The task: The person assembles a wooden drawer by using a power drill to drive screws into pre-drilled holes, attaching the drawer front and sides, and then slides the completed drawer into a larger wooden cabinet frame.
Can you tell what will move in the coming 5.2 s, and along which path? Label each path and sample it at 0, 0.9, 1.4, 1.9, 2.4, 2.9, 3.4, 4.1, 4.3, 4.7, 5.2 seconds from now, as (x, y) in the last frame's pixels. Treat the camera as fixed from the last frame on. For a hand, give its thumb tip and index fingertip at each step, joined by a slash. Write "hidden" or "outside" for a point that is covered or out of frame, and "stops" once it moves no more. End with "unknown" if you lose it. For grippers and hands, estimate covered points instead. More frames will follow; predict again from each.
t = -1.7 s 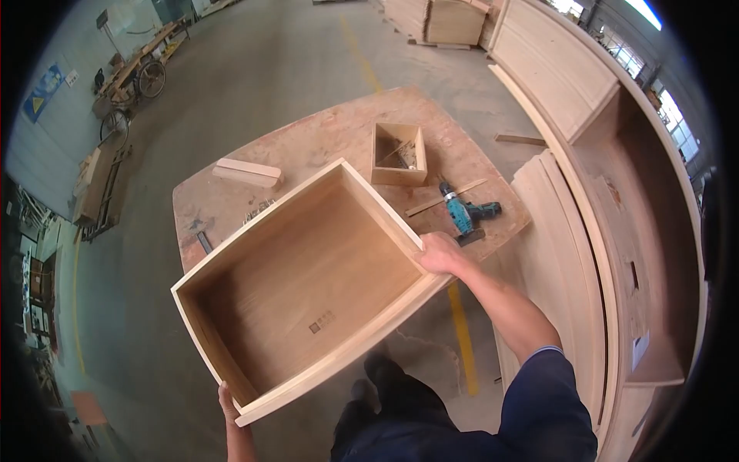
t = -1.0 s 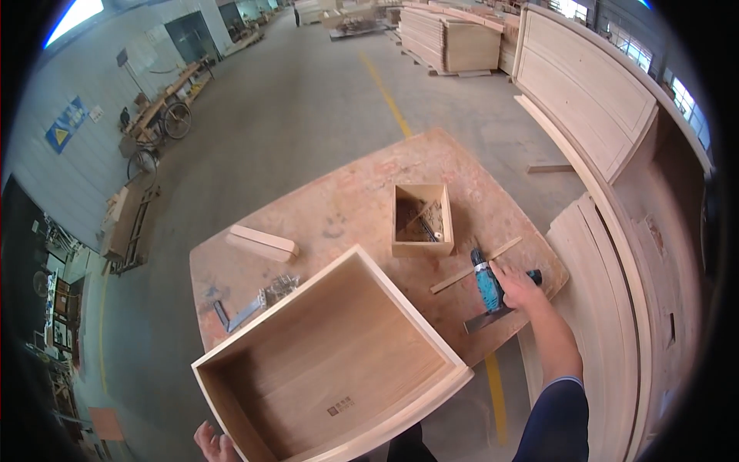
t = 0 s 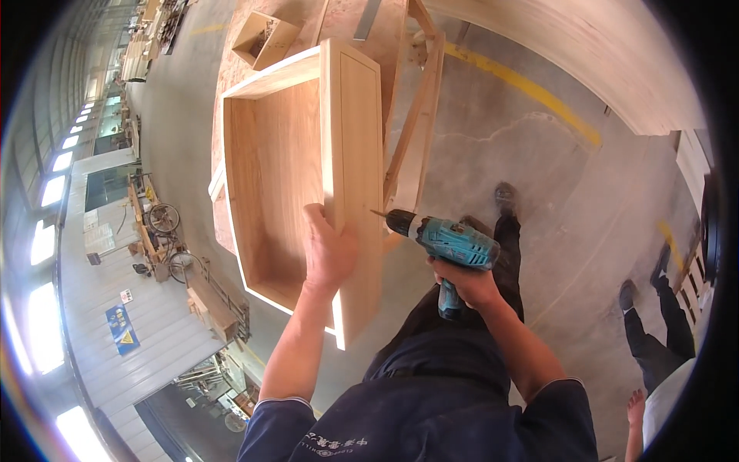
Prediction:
wooden drawer box: (286, 191) (295, 192) (299, 193) (303, 197) (304, 183) (306, 176) (302, 178) (291, 185) stops
grooved wooden drawer front: (356, 194) (360, 193) (359, 188) (356, 187) (348, 168) (337, 167) (334, 159) (289, 147) (184, 149) (88, 159) (176, 83)
teal cordless drill: (453, 243) (458, 223) (470, 224) (463, 192) (426, 31) (354, 26) stops
left hand: (353, 221)/(329, 212) (357, 219)/(335, 205) (356, 219)/(334, 204) (351, 218)/(334, 204) (360, 226)/(340, 208) (365, 233)/(345, 222) (362, 231)/(349, 219) (344, 238)/(339, 228) (247, 237)/(249, 235) (145, 191)/(139, 188) (207, 88)/(204, 79)
right hand: (436, 267)/(436, 254) (441, 241)/(440, 241) (457, 240)/(453, 239) (441, 210)/(441, 205) (431, 47)/(437, 3) (402, 89)/(406, 87) (381, 216)/(392, 231) (270, 6)/(278, 6) (256, 4)/(259, 7) outside (559, 65)/(560, 71)

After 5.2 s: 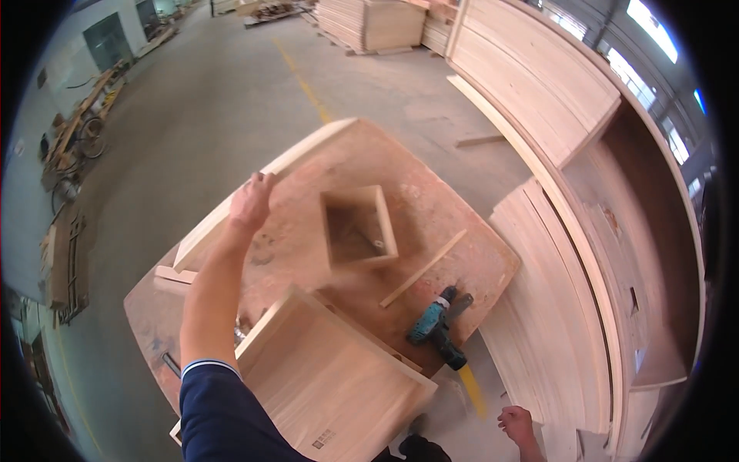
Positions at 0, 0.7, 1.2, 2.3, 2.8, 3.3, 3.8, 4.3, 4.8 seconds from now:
grooved wooden drawer front: (263, 191) (325, 185) (401, 233) (645, 422) stops
teal cordless drill: (434, 323) (434, 323) (434, 323) (434, 323) (434, 323) (434, 323) (400, 301) (550, 397) hidden
wooden drawer box: hidden hidden hidden (637, 410) (638, 419) (627, 425) (631, 433) stops
grooved wooden drawer front: hidden hidden hidden (634, 428) (615, 451) (604, 452) outside stops
left hand: (261, 195)/(269, 182) (314, 210)/(310, 200) (327, 229)/(325, 226) unknown
right hand: (507, 412)/(504, 413) (476, 441)/(474, 440) (479, 376)/(484, 363) (634, 431)/(641, 425) unknown

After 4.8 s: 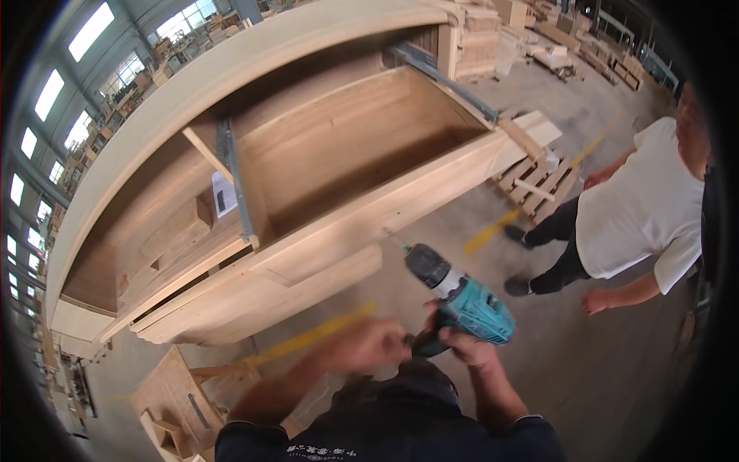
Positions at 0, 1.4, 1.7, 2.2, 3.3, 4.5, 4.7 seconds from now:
teal cordless drill: (468, 305) (440, 282) (442, 284) (458, 296) (390, 350) (191, 423) (191, 423)
wooden drawer box: (364, 156) (359, 152) (358, 154) (339, 145) stops
grooved wooden drawer front: (387, 217) (395, 208) (394, 208) (399, 214) (305, 386) outside outside
left hand: (404, 354)/(401, 338) (384, 204)/(376, 187) (384, 205)/(375, 188) (390, 213)/(388, 196) (303, 411)/(295, 405) outside outside
right hand: (440, 334)/(433, 305) (415, 287)/(417, 283) (418, 289)/(418, 286) (438, 305)/(438, 297) (403, 371)/(389, 354) outside outside

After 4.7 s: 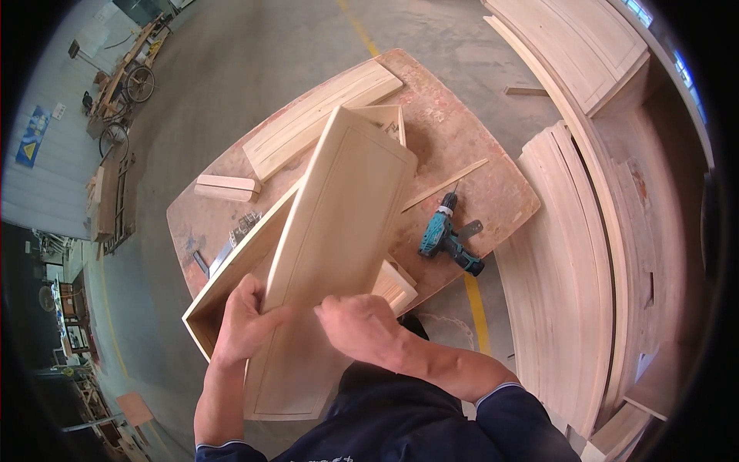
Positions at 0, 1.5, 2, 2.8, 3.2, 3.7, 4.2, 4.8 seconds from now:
grooved wooden drawer front: (329, 266) (293, 278) (293, 277) (286, 243) (296, 156) (315, 117) (314, 122) (324, 76)
left hand: (286, 311)/(266, 304) (257, 318)/(236, 318) (255, 314)/(234, 315) (256, 259)/(249, 250) (275, 129)/(263, 121) (297, 105)/(304, 92) (306, 132)/(311, 125) (467, 188)/(480, 179)
right hand: (324, 321)/(340, 321) (293, 309)/(297, 310) (291, 307)/(294, 305) (451, 256)/(454, 218) (447, 254)/(451, 212) (447, 258)/(452, 219) (443, 250)/(447, 214) (440, 261)/(458, 228)

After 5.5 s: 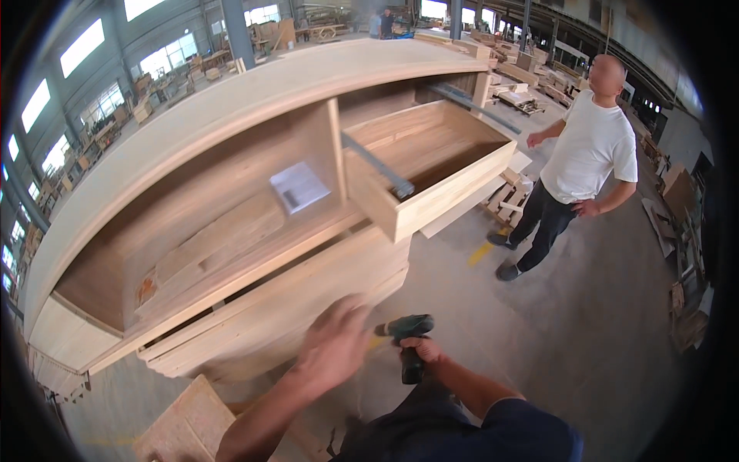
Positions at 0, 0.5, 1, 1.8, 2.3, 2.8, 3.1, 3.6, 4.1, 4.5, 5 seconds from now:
teal cordless drill: (408, 331) (474, 213) (485, 220) (558, 338) (519, 363) (409, 431) outside outside outside outside hidden
wooden drawer box: (430, 164) (431, 156) (440, 161) (497, 307) (461, 414) outside outside outside stops
left hand: (369, 331)/(368, 307) (453, 199)/(439, 190) (468, 211)/(455, 208) (544, 333)/(541, 326) (494, 429)/(475, 437) unknown
right hand: (400, 347)/(395, 344) (464, 210)/(455, 208) (473, 218)/(462, 218) (549, 318)/(534, 320) (512, 362)/(487, 365) (409, 430)/(394, 433) outside outside outside outside outside

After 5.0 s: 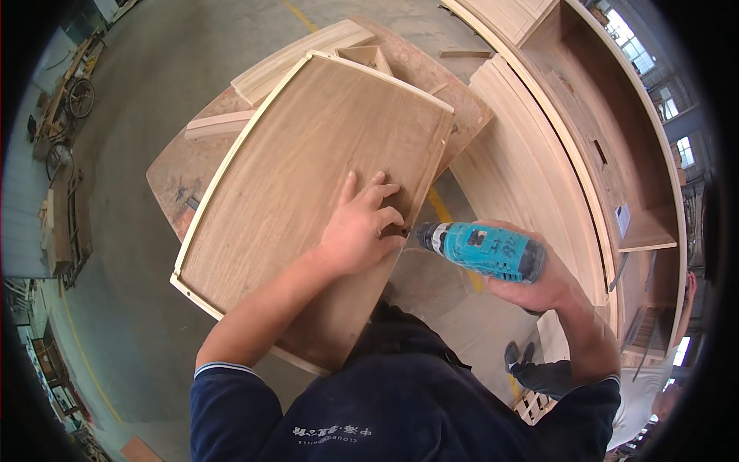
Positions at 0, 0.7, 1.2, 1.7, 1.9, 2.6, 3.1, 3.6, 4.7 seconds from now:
teal cordless drill: (487, 251) (462, 218) (460, 208) (536, 195) (544, 168) (539, 141) (435, 104) (434, 115) (434, 115)
wooden drawer box: (314, 206) (315, 204) (314, 203) (317, 202) (317, 202) (317, 190) (304, 204) (315, 199) (321, 193)
left hand: (396, 242)/(397, 225) (396, 237)/(400, 227) (400, 235)/(405, 224) (408, 217)/(405, 218) (398, 161)/(400, 170) (343, 202)/(299, 164) (269, 316)/(226, 322) (275, 168)/(239, 157) (230, 165)/(224, 187)
right hand: (489, 282)/(478, 232) (481, 255)/(463, 228) (482, 246)/(475, 226) (532, 234)/(523, 217) (540, 203)/(530, 191) (535, 162)/(526, 152) (435, 112)/(434, 89) (431, 194)/(417, 192) (420, 212)/(387, 206)

